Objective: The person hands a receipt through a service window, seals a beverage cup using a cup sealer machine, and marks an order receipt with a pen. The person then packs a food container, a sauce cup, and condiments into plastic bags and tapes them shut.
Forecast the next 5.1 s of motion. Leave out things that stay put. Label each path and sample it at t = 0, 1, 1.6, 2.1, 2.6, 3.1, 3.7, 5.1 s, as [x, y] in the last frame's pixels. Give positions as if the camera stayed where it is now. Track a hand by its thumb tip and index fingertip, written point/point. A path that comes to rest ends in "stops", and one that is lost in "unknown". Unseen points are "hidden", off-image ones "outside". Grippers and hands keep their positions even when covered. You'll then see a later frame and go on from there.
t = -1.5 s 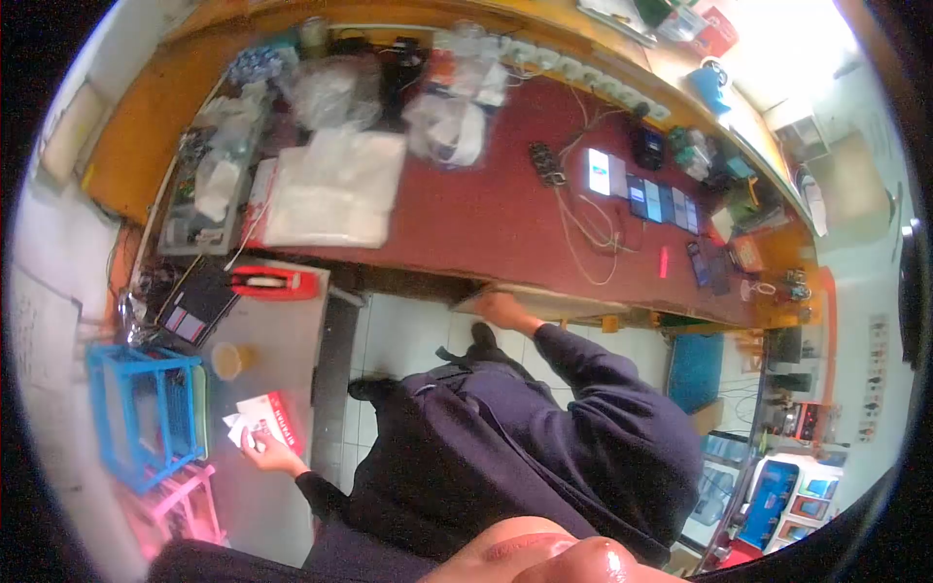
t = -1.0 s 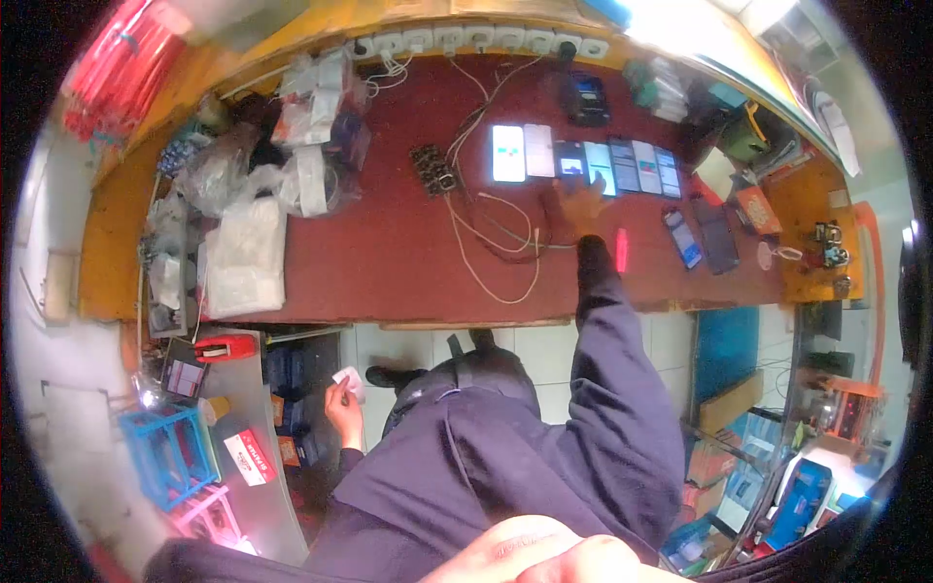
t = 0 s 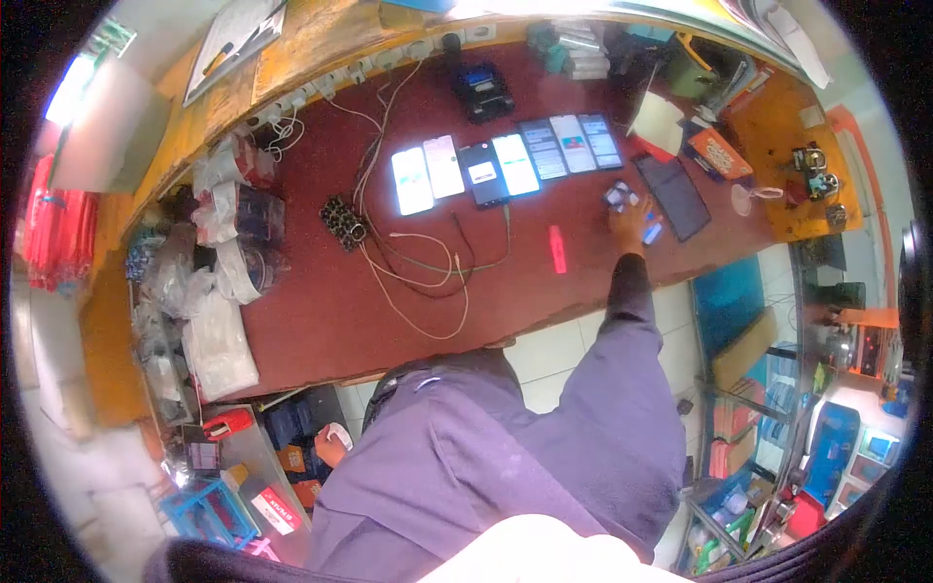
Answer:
white paper receipt: [338, 434] [356, 445] [364, 447] [364, 449] [358, 435] [363, 443] [363, 439] [234, 467]
smartphone with a pale blue screen: [633, 211] [633, 211] [633, 211] [625, 208] [604, 215] [598, 220] [599, 218] [593, 229]
left hand: [331, 433]/[327, 424] [349, 447]/[342, 439] [359, 449]/[350, 442] [359, 449]/[351, 440] [350, 434]/[344, 424] [355, 441]/[349, 432] [354, 438]/[349, 428] [213, 476]/[184, 481]
right hand: [612, 210]/[625, 190] [470, 194]/[485, 167] [470, 197]/[484, 168] [604, 218]/[643, 204] [589, 236]/[628, 223] [581, 247]/[615, 224] [584, 236]/[613, 214] [232, 457]/[231, 453]

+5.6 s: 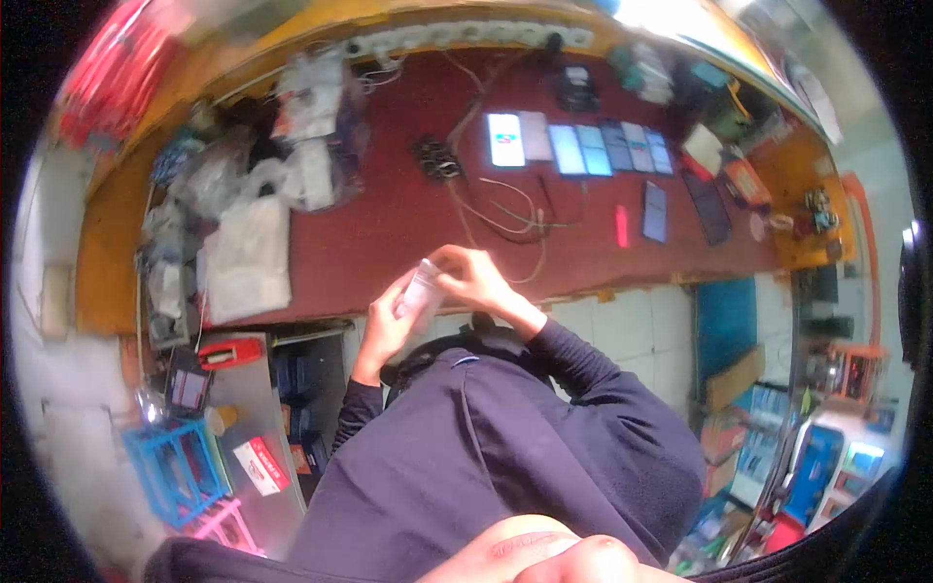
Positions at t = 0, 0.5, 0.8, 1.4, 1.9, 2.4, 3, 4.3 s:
white paper receipt: [417, 290] [422, 277] [403, 281] [399, 278] [414, 284] [443, 268] [455, 267] [328, 330]
left hand: [423, 303]/[415, 271] [432, 272]/[410, 233] [415, 273]/[387, 241] [409, 270]/[382, 241] [426, 276]/[418, 257] [458, 259]/[448, 243] [470, 257]/[460, 241] [343, 356]/[303, 328]
right hand: [441, 279]/[433, 264] [642, 220]/[666, 213] [639, 221]/[662, 210] [641, 223]/[670, 219] [644, 221]/[676, 227] [644, 220]/[672, 223] [643, 219]/[672, 224] [626, 207]/[659, 210]

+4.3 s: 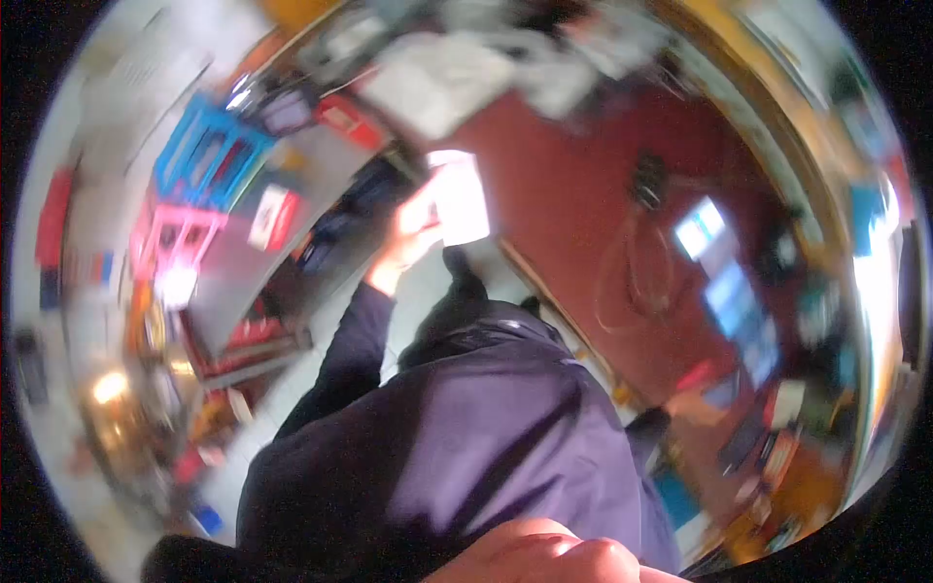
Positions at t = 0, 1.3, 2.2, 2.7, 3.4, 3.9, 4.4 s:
white paper receipt: [459, 197] [271, 213] [272, 213] [266, 205] stops
clear plastic bag: hidden hidden hidden [398, 76] [408, 60] [289, 95] [283, 112]
left hand: [451, 228]/[446, 175] [268, 221]/[250, 210] [270, 224]/[249, 212] [258, 201]/[236, 191] [276, 167]/[265, 162] [272, 108]/[294, 97] [272, 137]/[284, 133]
right hand: [716, 371]/[728, 399] [368, 135]/[380, 137] [278, 200]/[284, 190] [409, 64]/[408, 60] [432, 22]/[434, 20] [284, 64]/[301, 43] [278, 61]/[298, 41]

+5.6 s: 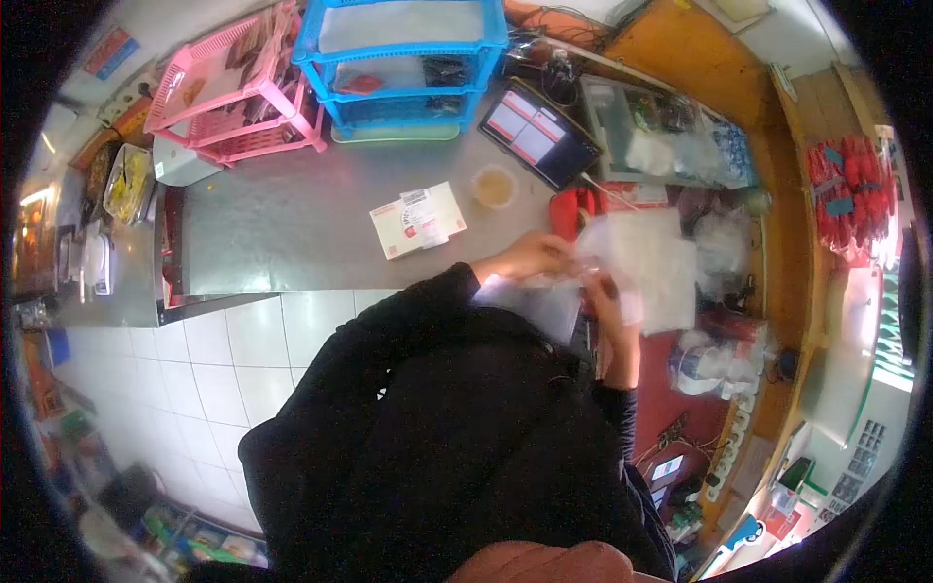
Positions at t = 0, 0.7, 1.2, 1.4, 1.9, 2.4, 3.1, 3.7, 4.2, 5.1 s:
red and white food box: [417, 220] [417, 220] [417, 220] [417, 220] [417, 220] [417, 220] [417, 220] [417, 220] [417, 220] [383, 170]
clear plastic bag: [583, 281] [575, 262] [597, 281] [630, 274] [647, 304] [590, 339] [593, 265] [569, 259] [549, 253] [477, 262]
left hand: [578, 267]/[578, 263] [524, 223]/[533, 217] [596, 229]/[597, 225] [614, 217]/[608, 211] [666, 276]/[662, 271] [497, 275]/[534, 263] [547, 250]/[548, 226] [508, 281]/[520, 253] [513, 297]/[490, 244] [456, 310]/[435, 258]
right hand: [585, 279]/[588, 280] [630, 305]/[639, 317] [602, 317]/[606, 315] [623, 336]/[635, 328] [653, 308]/[704, 292] [685, 376]/[688, 359] [654, 315]/[649, 274] [677, 134]/[680, 130] [554, 250]/[546, 243] [391, 216]/[395, 112]

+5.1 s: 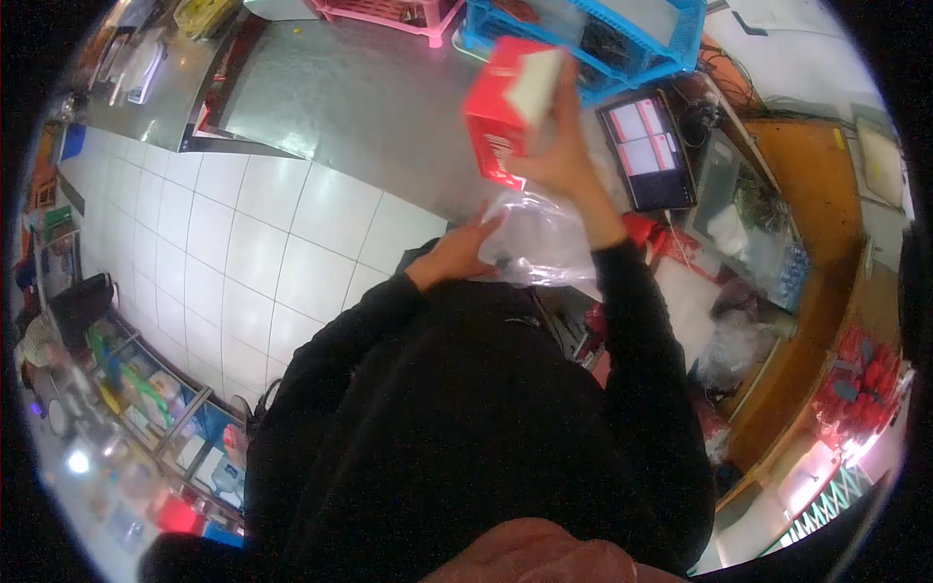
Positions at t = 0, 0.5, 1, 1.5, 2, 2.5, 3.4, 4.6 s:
red and white food box: [512, 109] [522, 237] [536, 237] stops
clear plastic bag: [539, 240] [530, 238] [560, 242] [553, 245] [546, 239] [541, 237] [536, 231] [597, 266]
left hand: [495, 273]/[502, 214] [492, 275]/[489, 189] [506, 255]/[507, 185] [506, 266]/[496, 193] [499, 263]/[494, 190] [495, 255]/[489, 187] [492, 252]/[484, 189] [710, 113]/[707, 114]
right hand: [498, 162]/[562, 64] [521, 259]/[508, 207] [722, 122]/[721, 115] [712, 115]/[724, 113] [715, 126]/[719, 134] [697, 95]/[703, 87] [703, 105]/[706, 91] [732, 133]/[734, 137]

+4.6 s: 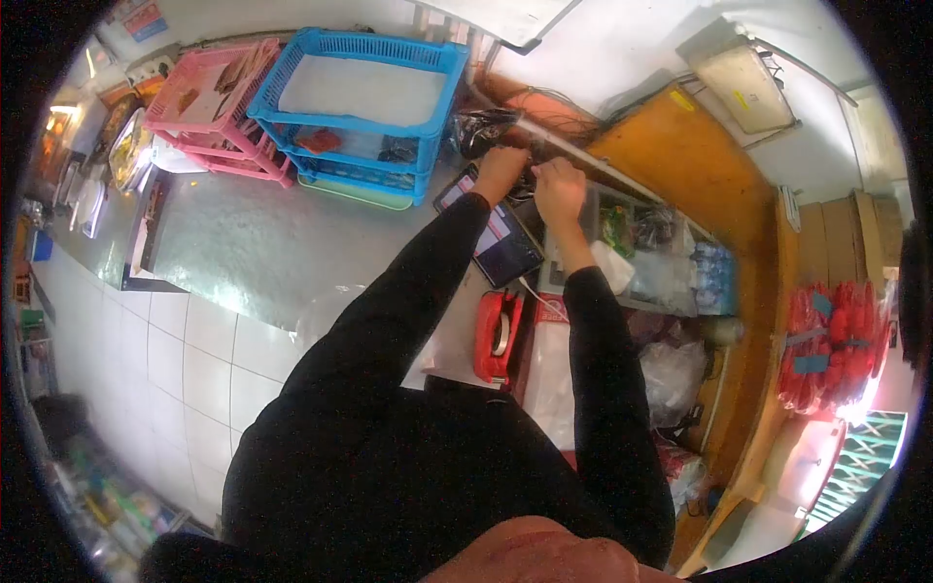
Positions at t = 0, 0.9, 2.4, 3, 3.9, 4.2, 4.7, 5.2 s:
bundle of wrapped black straws: [528, 168] [546, 153] [526, 149] [569, 205] [562, 215] [565, 235] [520, 148] [515, 140]
single wrapped black straw: hidden hidden [608, 165] hidden hidden hidden [638, 324] [566, 166]
left hand: [521, 160]/[521, 163] [533, 161]/[533, 167] [521, 149]/[509, 143] [573, 171]/[564, 159] [557, 292]/[563, 261] [565, 277]/[575, 258] [534, 169]/[520, 147] [526, 165]/[511, 138]
right hand: [537, 169]/[542, 173] [551, 174]/[554, 178] [688, 168]/[677, 167] [548, 268]/[545, 252] [545, 282]/[561, 266] [550, 303]/[567, 283] [691, 305]/[692, 297] [587, 159]/[587, 151]

